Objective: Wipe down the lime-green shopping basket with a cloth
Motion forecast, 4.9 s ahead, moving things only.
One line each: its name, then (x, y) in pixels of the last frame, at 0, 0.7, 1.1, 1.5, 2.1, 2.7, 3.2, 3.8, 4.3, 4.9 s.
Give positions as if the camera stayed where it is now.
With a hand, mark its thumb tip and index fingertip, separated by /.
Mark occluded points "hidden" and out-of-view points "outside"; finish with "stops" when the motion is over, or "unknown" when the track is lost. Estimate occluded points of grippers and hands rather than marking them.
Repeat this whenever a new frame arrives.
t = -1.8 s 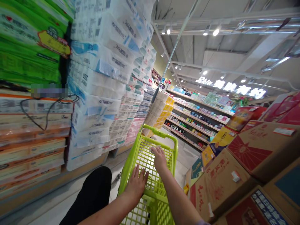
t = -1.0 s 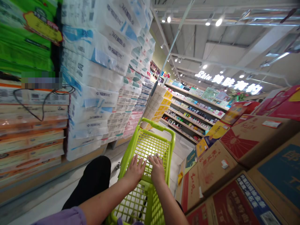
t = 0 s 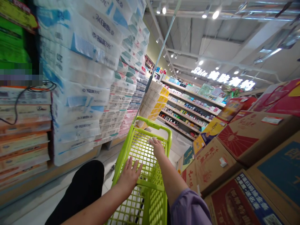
small grey-white cloth: (152, 140) (159, 159) (153, 165) (142, 156) (147, 156) (152, 161) (144, 159) (143, 162) (145, 169) (140, 156)
left hand: (135, 179)/(143, 165) (135, 181)/(143, 166) (136, 180)/(143, 165) (135, 177)/(142, 161) (134, 183)/(142, 161) (151, 162)/(154, 159) (141, 163)/(147, 160) (140, 166)/(146, 164) (143, 173)/(148, 172) (142, 162)/(146, 160)
right hand: (156, 148)/(149, 140) (161, 169)/(154, 158) (162, 178)/(153, 162) (147, 162)/(145, 152) (148, 184)/(149, 164) (154, 183)/(152, 167) (154, 185)/(151, 166) stops

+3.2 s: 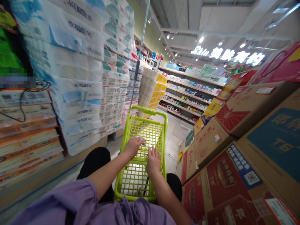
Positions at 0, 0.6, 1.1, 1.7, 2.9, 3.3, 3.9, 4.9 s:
small grey-white cloth: (142, 142) (141, 145) (143, 150) (138, 140) (143, 142) (140, 139) (138, 137) (136, 136)
left hand: (140, 146)/(145, 143) (138, 148)/(144, 146) (141, 153)/(146, 152) (139, 145)/(143, 143) (137, 148)/(147, 143) (135, 144)/(144, 138) (138, 142)/(143, 140) (134, 142)/(140, 138)

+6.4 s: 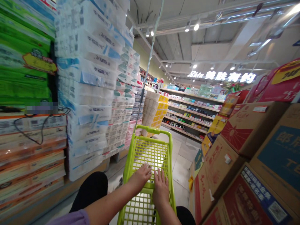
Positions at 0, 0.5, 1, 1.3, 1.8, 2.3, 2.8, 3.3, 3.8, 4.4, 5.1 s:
small grey-white cloth: (148, 167) (148, 168) (147, 166) (145, 164) (143, 160) (146, 164) (146, 166) (145, 165) (144, 163) (142, 160) (146, 164)
left hand: (147, 176)/(152, 173) (145, 177)/(152, 174) (145, 174)/(151, 172) (143, 172)/(150, 168) (141, 169)/(148, 165) (145, 172)/(151, 168) (143, 172)/(150, 170) (141, 174)/(149, 171) unknown

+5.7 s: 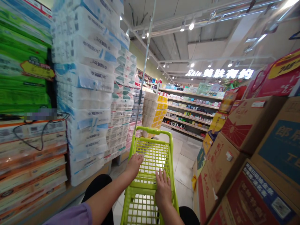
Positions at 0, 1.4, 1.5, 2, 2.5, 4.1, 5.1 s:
small grey-white cloth: (139, 156) (140, 153) (140, 153) (141, 154) (140, 153) (146, 162) (146, 160)
left hand: (139, 165)/(146, 159) (139, 162)/(145, 156) (138, 161)/(145, 155) (140, 162)/(147, 156) (140, 163)/(147, 156) (143, 170)/(150, 164) (143, 169)/(151, 164)

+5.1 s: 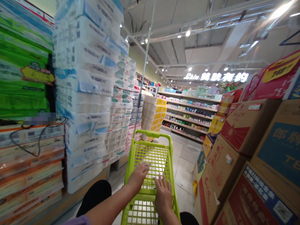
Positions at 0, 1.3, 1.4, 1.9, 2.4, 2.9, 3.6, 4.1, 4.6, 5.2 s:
small grey-white cloth: (146, 164) (143, 159) (142, 157) (142, 161) (144, 160) (143, 159) (144, 162) (143, 155) (142, 161) (140, 162)
left hand: (143, 173)/(151, 169) (142, 168)/(148, 163) (141, 167)/(147, 161) (140, 168)/(146, 163) (141, 170)/(148, 165) (143, 170)/(149, 165) (142, 172)/(150, 166) (137, 167)/(146, 157) (143, 174)/(147, 165) (140, 172)/(146, 165)

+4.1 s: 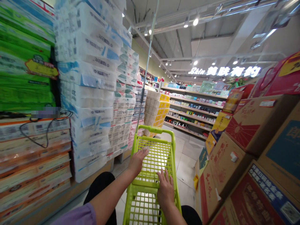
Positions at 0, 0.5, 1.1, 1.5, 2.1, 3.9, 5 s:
small grey-white cloth: (146, 150) (145, 155) (143, 156) (142, 144) (139, 141) (144, 154) (141, 146)
left hand: (140, 161)/(149, 152) (146, 168)/(149, 159) (142, 166)/(148, 159) (140, 153)/(146, 145) (138, 153)/(143, 144) (140, 164)/(147, 158) (138, 159)/(145, 149)

